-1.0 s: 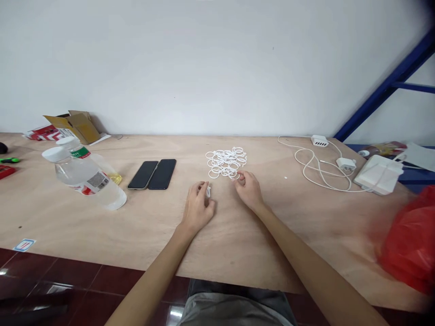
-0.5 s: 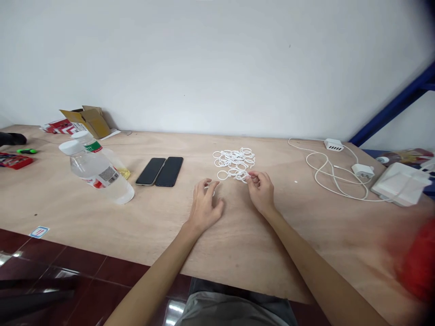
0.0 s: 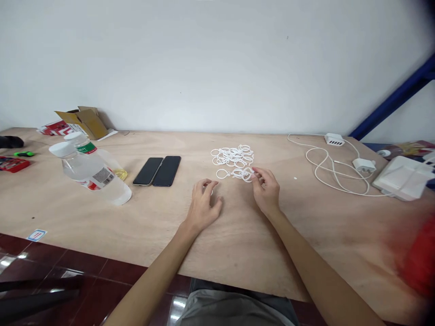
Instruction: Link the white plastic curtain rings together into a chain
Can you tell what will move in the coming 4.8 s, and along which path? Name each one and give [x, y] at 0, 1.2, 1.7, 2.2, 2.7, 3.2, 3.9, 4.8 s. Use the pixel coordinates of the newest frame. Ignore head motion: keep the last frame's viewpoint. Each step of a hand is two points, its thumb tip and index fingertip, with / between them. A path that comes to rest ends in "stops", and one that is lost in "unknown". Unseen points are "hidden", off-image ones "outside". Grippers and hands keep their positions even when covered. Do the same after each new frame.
white plastic curtain ring: [247, 174] [236, 182] [222, 197] [213, 193] hidden hidden hidden hidden
white plastic curtain ring: hidden hidden [252, 176] [242, 176] [238, 179] [240, 185] [226, 193] hidden
white plastic curtain ring: hidden hidden hidden hidden hidden [244, 176] [237, 177] [232, 186]
left hand: [218, 198]/[219, 183] [239, 183]/[235, 172] [224, 203]/[224, 198] [218, 197]/[218, 184] [238, 185]/[230, 169] [240, 191]/[238, 183] [225, 198]/[233, 186] [240, 191]/[238, 181]
right hand: [254, 174]/[252, 169] [244, 178]/[240, 174] [225, 193]/[221, 197] [244, 180]/[242, 181] [238, 184]/[235, 187] [240, 180]/[233, 178] stops

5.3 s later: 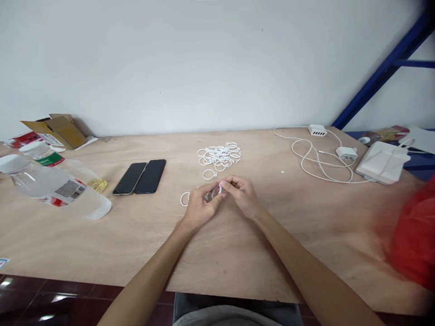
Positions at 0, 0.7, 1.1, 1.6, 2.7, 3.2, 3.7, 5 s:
white plastic curtain ring: [217, 190] [203, 187] hidden hidden hidden hidden hidden hidden
white plastic curtain ring: [209, 174] [209, 174] [220, 181] [217, 183] hidden hidden hidden hidden
white plastic curtain ring: [220, 167] [220, 167] [220, 167] [220, 167] [225, 171] [225, 185] [223, 186] [217, 197]
left hand: [224, 194]/[225, 184] [209, 180]/[210, 181] [224, 185]/[224, 184] [226, 184]/[228, 180] [223, 175]/[224, 177] [230, 189]/[226, 178] [225, 191]/[229, 191] [226, 162]/[227, 164]
right hand: [219, 181]/[218, 187] [222, 184]/[218, 186] [228, 173]/[224, 172] [226, 176]/[222, 177] [234, 170]/[233, 164] [229, 171]/[224, 175] [227, 174]/[224, 182] [237, 169]/[232, 176]

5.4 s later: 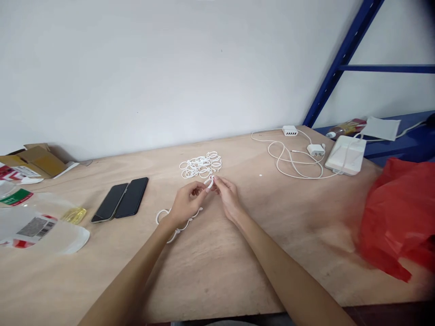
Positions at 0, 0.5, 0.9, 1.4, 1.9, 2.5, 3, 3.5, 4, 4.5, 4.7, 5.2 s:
white plastic curtain ring: [209, 185] [197, 193] [196, 197] [197, 204] hidden hidden hidden hidden hidden hidden hidden hidden
white plastic curtain ring: hidden [201, 174] [201, 174] [201, 174] [201, 180] [209, 183] [193, 194] [192, 193] [196, 201] [192, 203] hidden hidden
white plastic curtain ring: hidden hidden hidden hidden hidden hidden hidden hidden hidden hidden [207, 172] [201, 190]
left hand: [208, 189]/[208, 191] [203, 196]/[201, 189] [203, 199]/[199, 195] [198, 209]/[202, 195] [198, 203]/[200, 192] [196, 197]/[198, 196] [198, 204]/[199, 182] [198, 198]/[192, 182] [206, 203]/[206, 194] [199, 208]/[203, 193] [208, 212]/[207, 199] [198, 202]/[196, 182]
right hand: [215, 176]/[209, 181] [203, 187]/[202, 185] [201, 188]/[201, 188] [207, 185]/[204, 177] [205, 186]/[205, 184] [209, 189]/[211, 183] [202, 200]/[197, 203] [204, 189]/[203, 181] [202, 189]/[203, 196] [209, 181]/[207, 182] [205, 177]/[210, 170] [206, 194]/[206, 190]

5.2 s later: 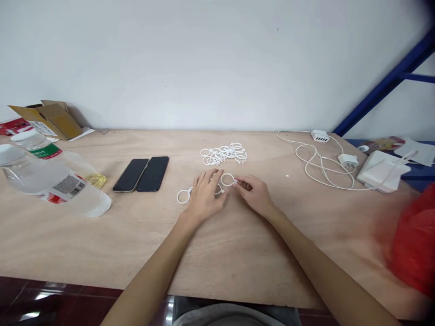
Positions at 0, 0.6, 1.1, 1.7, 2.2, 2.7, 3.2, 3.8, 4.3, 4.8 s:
white plastic curtain ring: [228, 179] [230, 193] [229, 193] [219, 191] hidden hidden hidden hidden hidden hidden
white plastic curtain ring: hidden hidden hidden [242, 159] [235, 189] [234, 194] [224, 190] hidden hidden hidden
white plastic curtain ring: hidden hidden hidden hidden [245, 158] [245, 158] [245, 158] [229, 172] [229, 182] [233, 188]
left hand: [226, 191]/[225, 170] [240, 203]/[239, 187] [232, 199]/[237, 189] [220, 195]/[227, 178] [238, 199]/[237, 179] [240, 202]/[242, 190] [221, 198]/[231, 183] [224, 180]/[225, 178] [234, 188]/[228, 176] [238, 192]/[237, 188]
right hand: [234, 184]/[232, 180] [240, 191]/[236, 187] [238, 188]/[235, 187] [243, 163]/[245, 165] [245, 189]/[242, 184] [244, 189]/[242, 188] [246, 172]/[245, 165] [236, 179]/[233, 178] [243, 182]/[241, 185] [244, 180]/[237, 183]

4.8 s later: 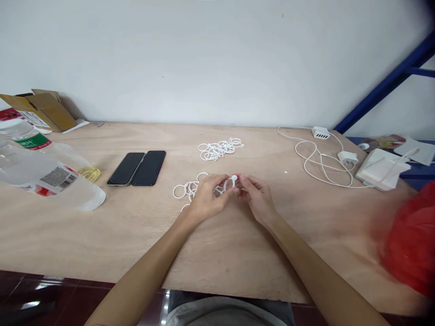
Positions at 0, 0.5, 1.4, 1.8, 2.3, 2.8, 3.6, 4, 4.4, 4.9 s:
white plastic curtain ring: [230, 183] [231, 188] [218, 185] hidden hidden hidden hidden hidden hidden hidden
white plastic curtain ring: hidden hidden [224, 152] [232, 167] [237, 181] [227, 180] [234, 187] [233, 190] [223, 189] [226, 199]
left hand: [235, 187]/[234, 184] [238, 192]/[238, 193] [219, 186]/[222, 174] [230, 185]/[225, 160] [235, 190]/[235, 170] [232, 186]/[233, 182] [241, 194]/[238, 180] [240, 194]/[237, 186] [222, 194]/[225, 176] [218, 184]/[221, 173]
right hand: [242, 175]/[234, 178] [237, 180]/[230, 187] [225, 148]/[225, 150] [234, 170]/[236, 174] [231, 188]/[236, 192] [238, 177]/[236, 184] [238, 175]/[236, 185] [235, 176]/[232, 183] [222, 165]/[220, 159] [224, 160]/[222, 158]

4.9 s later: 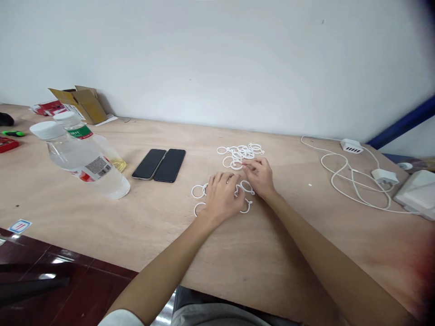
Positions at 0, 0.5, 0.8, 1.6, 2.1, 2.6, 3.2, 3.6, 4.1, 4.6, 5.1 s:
white plastic curtain ring: [237, 165] [248, 179] [255, 176] [257, 177] [251, 170] [250, 171] [254, 185] [248, 189] [248, 194] [236, 196] hidden
white plastic curtain ring: hidden [253, 183] [264, 175] [264, 178] [263, 176] [261, 178] [250, 171] [250, 171] [250, 171] [246, 170] [247, 186]
left hand: [239, 189]/[242, 178] [242, 191]/[248, 182] [245, 194]/[251, 185] [245, 188]/[249, 180] [251, 174]/[252, 175] [252, 170]/[249, 174] [259, 191]/[255, 173] [253, 196]/[252, 185] [254, 200]/[257, 193] [234, 199]/[247, 188] [249, 194]/[248, 175]
right hand: [245, 165]/[242, 163] [262, 184]/[259, 181] [274, 177]/[270, 175] [271, 182]/[266, 181] [271, 181]/[265, 181] [268, 183]/[262, 181] [265, 185]/[261, 180] [254, 190]/[247, 187] [257, 187]/[252, 193] [253, 175]/[247, 172] [252, 186]/[247, 191]

